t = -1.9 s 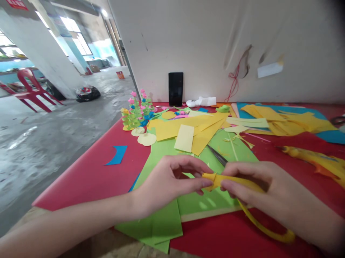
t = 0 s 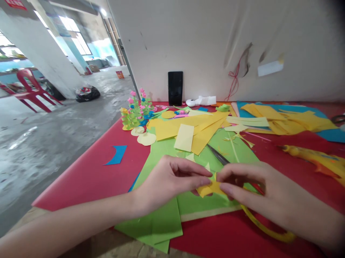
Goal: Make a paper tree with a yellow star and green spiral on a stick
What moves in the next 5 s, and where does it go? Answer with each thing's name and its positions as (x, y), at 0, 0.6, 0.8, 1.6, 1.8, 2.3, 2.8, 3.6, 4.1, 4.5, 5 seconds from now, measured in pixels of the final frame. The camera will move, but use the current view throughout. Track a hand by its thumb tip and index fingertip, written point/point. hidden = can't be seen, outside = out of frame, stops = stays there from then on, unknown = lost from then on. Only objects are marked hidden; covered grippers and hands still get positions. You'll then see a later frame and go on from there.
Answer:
long yellow paper strip: (214, 188) (217, 213) (218, 218) (222, 208) (218, 199) (217, 197) (219, 208) (222, 190) (224, 193) (219, 186) (217, 184)
left hand: (213, 183)/(214, 179) (218, 203)/(222, 194) (223, 209)/(208, 180) (224, 215)/(214, 170) (223, 208)/(215, 173) (224, 203)/(210, 175) (230, 224)/(218, 176) (216, 188)/(212, 203) (216, 192)/(211, 208) (212, 187)/(209, 201) (210, 181)/(209, 194)
right hand: (217, 183)/(216, 192) (214, 198)/(215, 210) (214, 202)/(212, 214) (213, 194)/(218, 213) (218, 188)/(227, 208) (217, 190)/(224, 207) (211, 193)/(223, 216) (220, 178)/(222, 201) (215, 192)/(228, 209) (212, 187)/(221, 200) (216, 183)/(222, 199)

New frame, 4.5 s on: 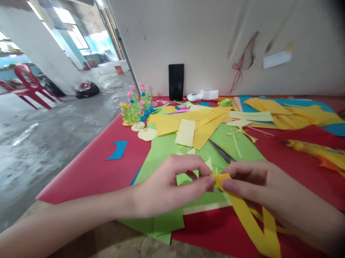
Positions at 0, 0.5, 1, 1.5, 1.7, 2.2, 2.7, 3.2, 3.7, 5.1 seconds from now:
long yellow paper strip: (222, 181) (219, 178) (221, 189) (218, 179) (220, 182) (217, 190) (218, 187) (218, 186) (221, 194) (219, 210)
left hand: (215, 181)/(211, 195) (213, 175)/(211, 188) (215, 185)/(208, 197) (211, 174)/(208, 187) (217, 181)/(209, 191) (214, 177)/(210, 184) (228, 199)/(212, 189) (224, 194)/(213, 194) (224, 188)/(219, 184) (219, 201)/(227, 191)
right hand: (215, 182)/(223, 194) (219, 177)/(225, 193) (223, 184)/(245, 209) (217, 176)/(236, 195) (217, 178)/(240, 196) (213, 192)/(235, 204) (223, 184)/(229, 195) (223, 183)/(229, 194) (225, 188)/(230, 199) (221, 206)/(228, 211)

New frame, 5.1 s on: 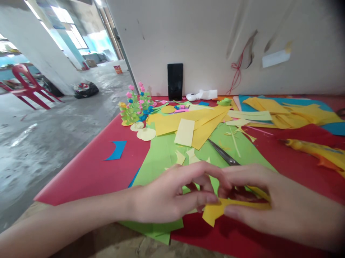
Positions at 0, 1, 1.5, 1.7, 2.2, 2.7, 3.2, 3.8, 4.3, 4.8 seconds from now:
long yellow paper strip: (217, 209) (219, 200) (213, 213) (215, 196) (223, 202) (221, 206) (220, 198) (220, 194) (218, 192) (215, 180)
left hand: (218, 201)/(226, 190) (209, 174)/(204, 198) (219, 199)/(201, 209) (216, 184)/(198, 198) (221, 202)/(211, 210) (216, 194)/(210, 214) (214, 191)/(210, 211) (214, 188)/(207, 208) (225, 205)/(212, 218) (217, 187)/(215, 206)
right hand: (219, 206)/(226, 210) (220, 197)/(225, 203) (213, 203)/(220, 215) (217, 189)/(234, 203) (215, 189)/(229, 208) (214, 193)/(227, 214) (213, 192)/(222, 205) (220, 197)/(236, 209) (214, 190)/(229, 207) (219, 178)/(224, 198)

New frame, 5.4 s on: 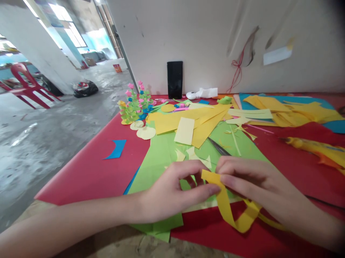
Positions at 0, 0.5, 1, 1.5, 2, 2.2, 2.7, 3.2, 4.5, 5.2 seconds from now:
long yellow paper strip: (215, 179) (213, 184) (212, 186) (212, 176) (209, 176) (210, 177) (209, 183) (206, 171) (212, 174) (220, 164)
left hand: (220, 186)/(216, 189) (222, 194)/(209, 193) (221, 198)/(202, 190) (214, 175)/(205, 181) (215, 186)/(209, 190) (212, 183)/(208, 192) (221, 203)/(209, 185) (207, 167)/(207, 169) (213, 177)/(212, 172) (211, 175)/(215, 167)
right hand: (218, 175)/(231, 195) (210, 177)/(220, 192) (210, 182)/(220, 196) (211, 176)/(225, 187) (211, 179)/(222, 189) (210, 181)/(223, 189) (210, 181)/(223, 194) (208, 183)/(208, 191) (207, 181)/(221, 200) (220, 171)/(224, 189)

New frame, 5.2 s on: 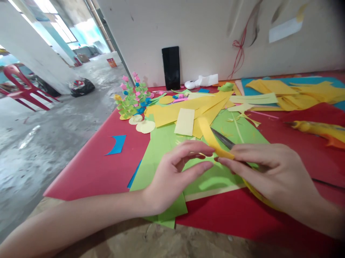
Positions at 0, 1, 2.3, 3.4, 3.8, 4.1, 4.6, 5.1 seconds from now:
long yellow paper strip: (222, 153) (217, 162) (213, 163) (216, 161) (215, 165) stops
left hand: (213, 164)/(217, 155) (215, 165)/(213, 166) (211, 161)/(210, 174) (207, 161)/(207, 184) (214, 163)/(209, 175) (213, 166)/(211, 176) (213, 168)/(210, 175) (213, 173)/(212, 182)
right hand: (222, 160)/(227, 177) (214, 168)/(214, 177) (219, 159)/(216, 163) (219, 168)/(229, 172) (215, 173)/(226, 174) (215, 175)/(227, 176) (217, 172)/(225, 172) (217, 172)/(223, 173)

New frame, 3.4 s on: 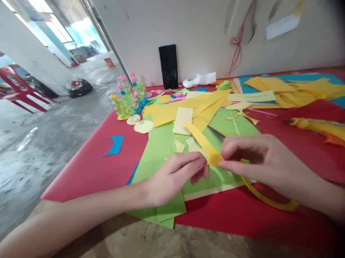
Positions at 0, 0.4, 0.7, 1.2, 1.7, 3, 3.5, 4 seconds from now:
long yellow paper strip: (215, 159) (213, 164) (212, 166) (213, 166) (212, 166) (212, 159) (214, 166) (216, 172)
left hand: (205, 159)/(205, 182) (212, 162)/(207, 174) (211, 164)/(209, 174) (211, 166)/(209, 174) (211, 172)/(210, 181) (207, 158)/(207, 166) (214, 164)/(214, 169) (218, 171)/(219, 169)
right hand: (217, 166)/(228, 170) (213, 172)/(224, 172) (213, 173)/(226, 174) (215, 171)/(223, 170) (215, 171)/(222, 172) (226, 159)/(219, 159) (232, 164)/(217, 163) (229, 167)/(223, 170)

